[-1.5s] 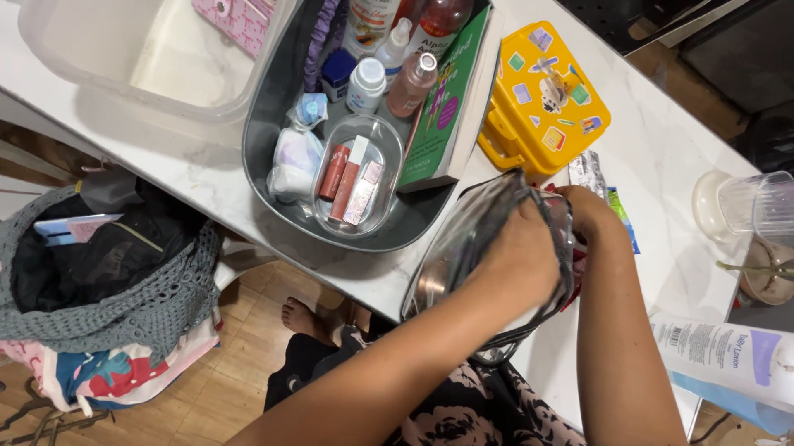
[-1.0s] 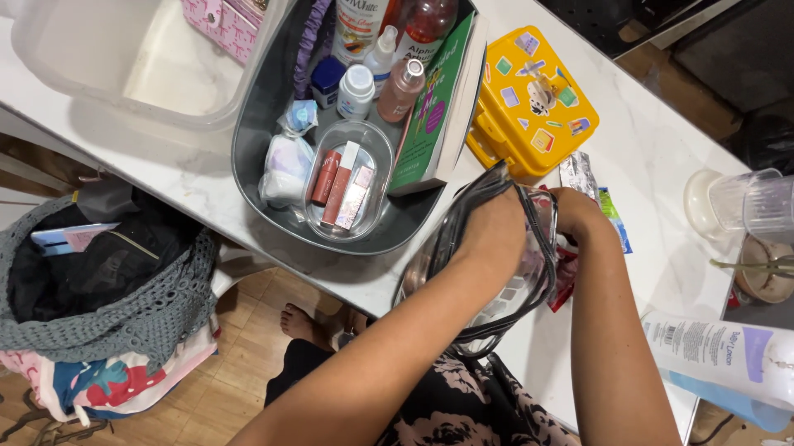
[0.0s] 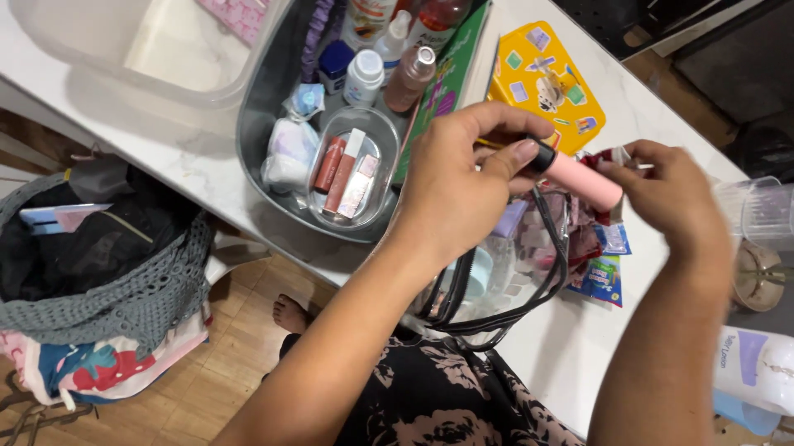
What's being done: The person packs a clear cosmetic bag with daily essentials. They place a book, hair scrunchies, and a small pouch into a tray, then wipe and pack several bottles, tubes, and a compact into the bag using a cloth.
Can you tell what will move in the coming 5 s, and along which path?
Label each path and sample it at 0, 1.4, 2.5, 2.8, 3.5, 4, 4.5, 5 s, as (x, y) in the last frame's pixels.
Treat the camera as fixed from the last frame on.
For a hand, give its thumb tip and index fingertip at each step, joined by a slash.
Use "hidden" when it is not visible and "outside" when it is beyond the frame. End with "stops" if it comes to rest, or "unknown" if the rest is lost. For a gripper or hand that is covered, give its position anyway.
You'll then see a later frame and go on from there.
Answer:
pink lip gloss with black cap: (573, 173) (491, 140) (361, 183) stops
pink lip gloss with black cap: hidden hidden hidden hidden hidden hidden (589, 217) (582, 195)
pink and red patterned cloth: (583, 211) (576, 238) stops
clear cosmetic bag with black trim: (494, 266) (494, 266) (481, 260) (489, 266) (477, 253) (489, 313) stops
left hand: (530, 147)/(545, 131) (433, 132)/(439, 124) (460, 144)/(463, 116) (540, 222)/(544, 217) (509, 311)/(513, 284) (534, 191)/(541, 185) (570, 215)/(596, 257) (581, 171)/(610, 232)
right hand: (606, 172)/(613, 164) (539, 159)/(574, 114) (547, 210)/(531, 194) (556, 212)/(540, 193) (513, 216)/(526, 182) (544, 212)/(548, 180) (639, 198)/(629, 159) (585, 125)/(546, 166)

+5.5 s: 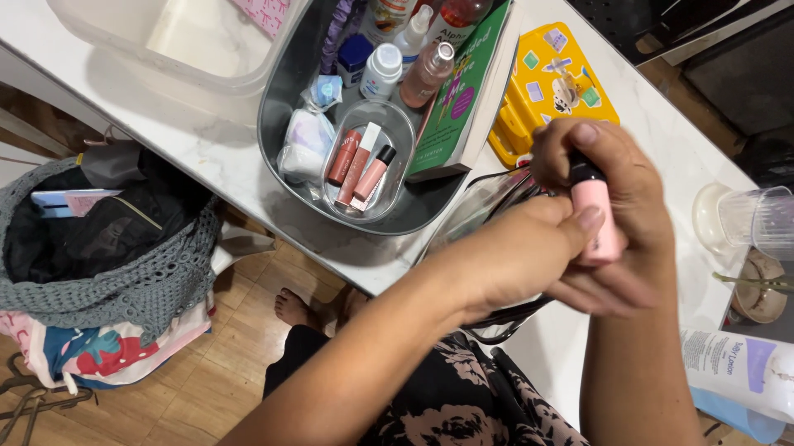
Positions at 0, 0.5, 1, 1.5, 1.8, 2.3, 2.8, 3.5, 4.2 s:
pink lip gloss with black cap: (593, 212) (373, 137) (385, 168) (390, 175) (393, 179) (393, 179) (393, 179) hidden hidden
lavender tube with white cap: (520, 233) (520, 233) (520, 233) (520, 233) (528, 225) (540, 212) (552, 198) (496, 92) (479, 143)
clear cosmetic bag with black trim: (484, 217) (484, 217) (495, 250) (500, 246) (487, 242) (502, 241) (491, 261) stops
left hand: (605, 204)/(618, 235) (384, 157)/(362, 151) (381, 172)/(365, 170) (434, 151)/(444, 119) (539, 257)/(550, 245) (526, 251)/(532, 225) (556, 242)/(535, 184) (481, 104)/(479, 84) (491, 138)/(490, 140)
right hand: (586, 129)/(568, 177) (581, 174)/(568, 169) (564, 184)/(556, 183) (560, 209)/(560, 197) (573, 203)/(565, 190) (557, 207)/(553, 197) (577, 164)/(567, 156) (540, 149)/(537, 124) (613, 170)/(605, 156)

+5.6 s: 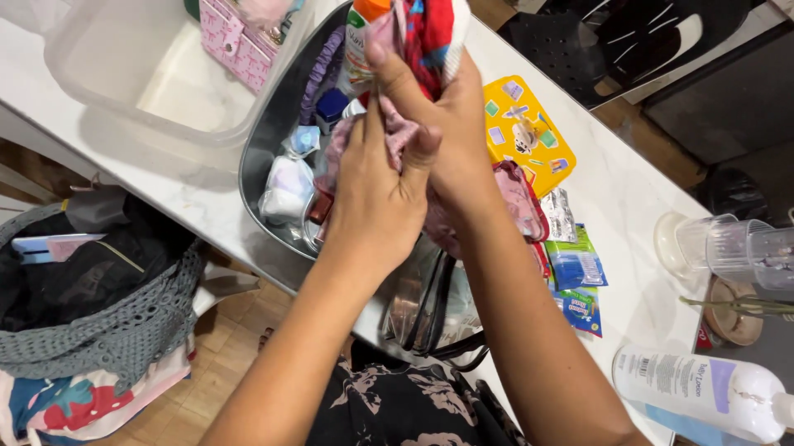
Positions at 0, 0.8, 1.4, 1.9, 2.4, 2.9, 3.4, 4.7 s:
lavender tube with white cap: hidden (438, 161) (386, 69) (303, 73) (400, 119) (395, 154) (391, 183) (411, 97)
pink and red patterned cloth: (434, 111) (458, 77) (408, 123) (375, 168) (494, 133) (462, 102) (580, 131) (562, 207)
left hand: (440, 142)/(385, 72) (399, 128)/(424, 121) (338, 76)/(333, 36) (214, 49)/(253, 14) (329, 107)/(396, 173) (452, 126)/(437, 155) (364, 186)/(376, 202) (377, 105)/(366, 92)
right hand: (398, 20)/(399, 21) outside/(467, 25) (370, 103)/(395, 21) (362, 167)/(380, 145) (535, 42)/(543, 19) (480, 53)/(470, 63) (708, 58)/(690, 69) (524, 212)/(536, 219)

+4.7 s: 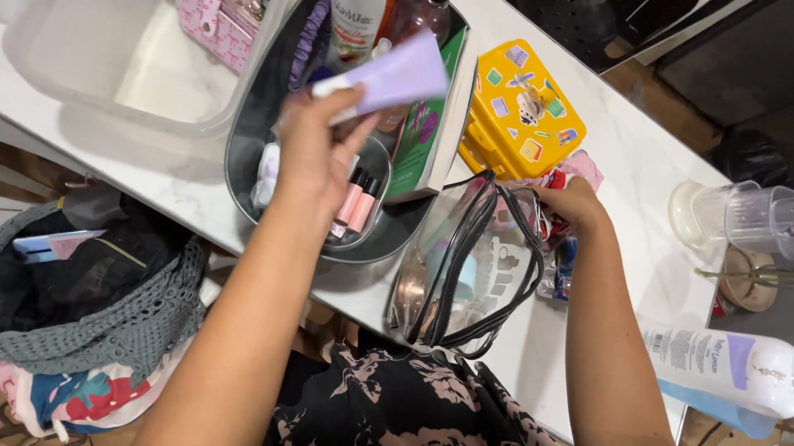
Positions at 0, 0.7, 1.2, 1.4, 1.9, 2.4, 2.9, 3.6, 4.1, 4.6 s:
lavender tube with white cap: (387, 78) (405, 68) (411, 112) (412, 116) (402, 120) stops
round light blue jar: (464, 278) (464, 278) (464, 278) (464, 278) (464, 278) (464, 278) (471, 247) (486, 180) (366, 169) (426, 159)
pink and red patterned cloth: (568, 186) (569, 182) (572, 182) (572, 183) (574, 182) (554, 183) (554, 183) (554, 183) (575, 184) (624, 185)
left hand: (358, 87)/(348, 74) (412, 100)/(389, 48) (400, 126)/(394, 102) (400, 131)/(394, 106) (421, 141)/(412, 99) (478, 207)/(468, 154) (465, 214)/(442, 173) (480, 211)/(465, 138) (335, 153)/(358, 140) (344, 118)/(428, 106)
right hand: (529, 192)/(542, 198) (526, 188)/(542, 196) (528, 187)/(541, 191) (528, 187)/(542, 194) (529, 194)/(553, 198) (541, 217)/(539, 199) (459, 284)/(471, 248) (539, 215)/(553, 167) (557, 216)/(574, 179) (622, 161)/(662, 107)

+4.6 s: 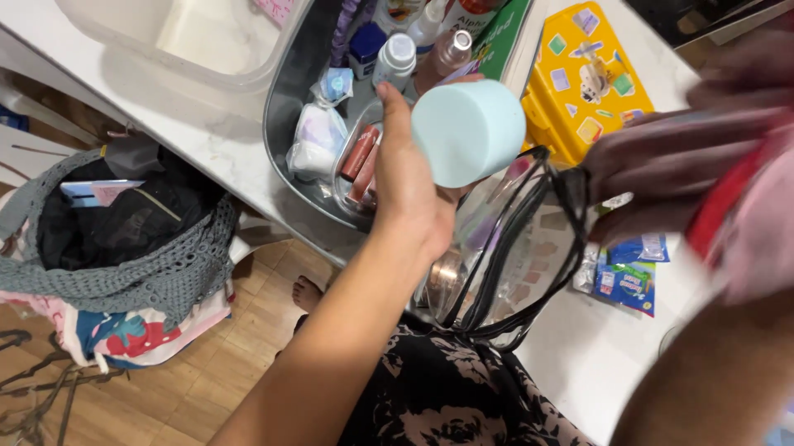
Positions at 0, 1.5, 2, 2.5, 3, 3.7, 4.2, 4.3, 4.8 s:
round light blue jar: (468, 131) hidden hidden (490, 172) (484, 156) (428, 145) (448, 157) (440, 133) (420, 106)
pink and red patterned cloth: (707, 173) (450, 149) (428, 140) (543, 48) (555, 62) (440, 64) (456, 42) (443, 26) (479, 59)
left hand: (379, 80)/(472, 73) (434, 68)/(495, 68) (369, 114)/(412, 79) (467, 104)/(500, 128) (530, 145)/(489, 107) (389, 85)/(439, 74) (395, 89)/(430, 66) (378, 60)/(414, 38) (365, 52)/(375, 104)
right hand: (705, 144)/(765, 82) (417, 88)/(428, 95) (376, 141)/(394, 74) outside (642, 30)/(560, 32) (439, 62)/(439, 42) (522, 24)/outside (521, 44)/(491, 11) (447, 156)/(476, 120)

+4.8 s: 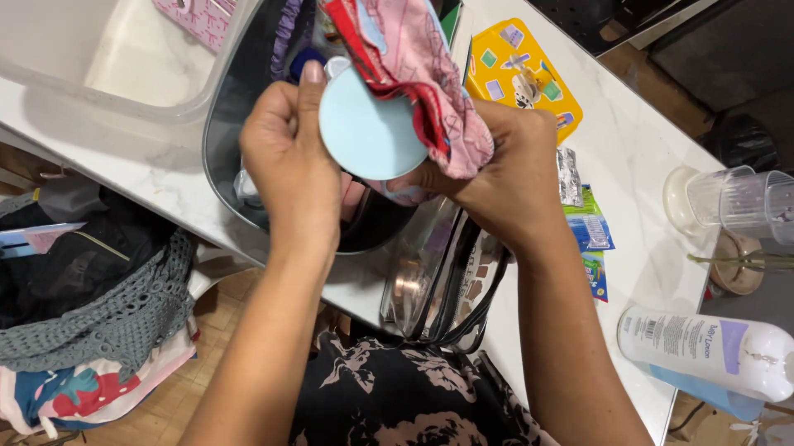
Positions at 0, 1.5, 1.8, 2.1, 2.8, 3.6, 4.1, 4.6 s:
round light blue jar: (373, 124) (360, 140) (366, 132) (278, 122) (286, 95) (290, 74) (280, 101) (292, 99)
pink and red patterned cloth: (416, 81) (658, 124) (554, 146) (559, 144) (550, 164) stops
small plastic bag of cotton pads: (249, 183) (249, 183) (249, 183) hidden hidden hidden (242, 140) (245, 137)
left hand: (308, 78)/(325, 126) (348, 144)/(339, 121) (368, 148)/(329, 112) (265, 155)/(269, 100) (263, 127)/(280, 80) (288, 142)/(279, 126) (296, 170)/(283, 161) (293, 142)/(256, 92)
right hand: (396, 172)/(421, 136) (740, 77)/(786, 50) (526, 164)/(563, 129) (537, 137)/(567, 129) (460, 79)/(475, 19) (284, 107)/(305, 31) (298, 129)/(276, 64) (301, 135)/(281, 70)

